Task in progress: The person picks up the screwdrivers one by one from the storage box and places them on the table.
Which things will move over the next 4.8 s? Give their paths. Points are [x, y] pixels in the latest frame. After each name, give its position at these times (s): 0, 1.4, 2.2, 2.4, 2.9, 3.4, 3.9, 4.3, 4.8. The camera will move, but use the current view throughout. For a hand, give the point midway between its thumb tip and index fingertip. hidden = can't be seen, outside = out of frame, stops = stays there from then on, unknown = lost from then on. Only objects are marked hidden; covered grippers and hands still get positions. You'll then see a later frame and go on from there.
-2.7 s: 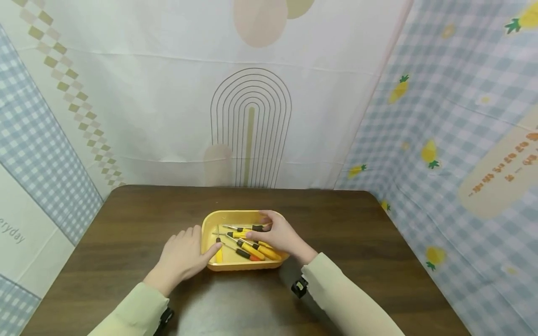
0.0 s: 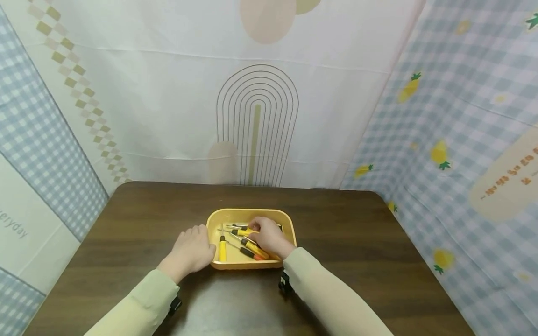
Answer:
yellow screwdriver with black collar: [241, 232] [260, 209] [309, 211] [314, 217] [310, 222] [309, 223] stops
right hand: [250, 232] [268, 218] [311, 219] [316, 224] [312, 230] [313, 230] [312, 230] [312, 229] [312, 212]

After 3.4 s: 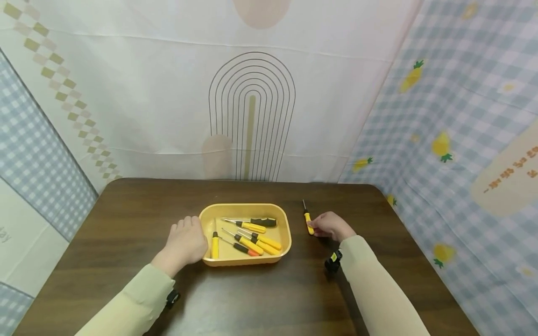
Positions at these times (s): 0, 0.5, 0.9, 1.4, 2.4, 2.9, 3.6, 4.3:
right hand: [311, 226] [310, 226] [311, 224] [310, 207] [257, 218] [253, 224] [256, 230] [259, 234]

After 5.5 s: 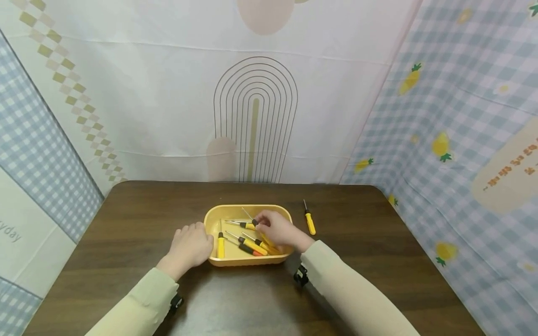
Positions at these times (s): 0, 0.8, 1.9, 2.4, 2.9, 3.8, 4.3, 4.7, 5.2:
yellow screwdriver with black collar: [260, 229] [290, 210] [324, 220] [323, 224] [326, 223] [318, 218] stops
right hand: [257, 224] [289, 202] [323, 217] [323, 221] [328, 227] [321, 222] [320, 221] [320, 220] [326, 205]

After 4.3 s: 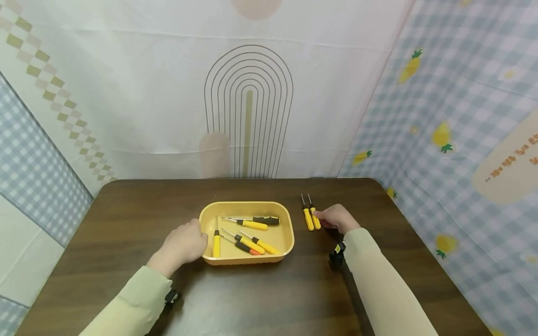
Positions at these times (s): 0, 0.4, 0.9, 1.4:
right hand: [318, 216] [319, 216] [325, 200] [291, 199]

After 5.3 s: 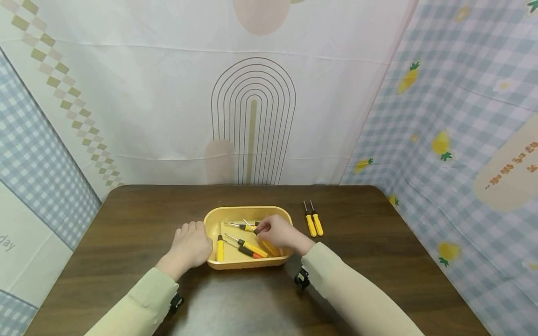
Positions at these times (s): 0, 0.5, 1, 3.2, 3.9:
yellow screwdriver with black collar: [261, 238] [274, 222] [282, 218] [331, 226] [330, 229]
right hand: [260, 234] [272, 218] [280, 213] [330, 221] [330, 224]

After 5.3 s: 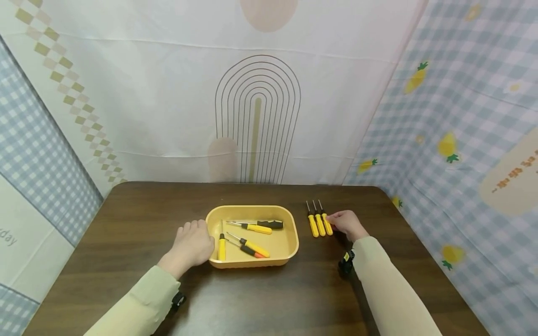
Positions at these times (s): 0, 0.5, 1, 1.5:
right hand: [329, 219] [328, 220] [332, 215] [307, 199]

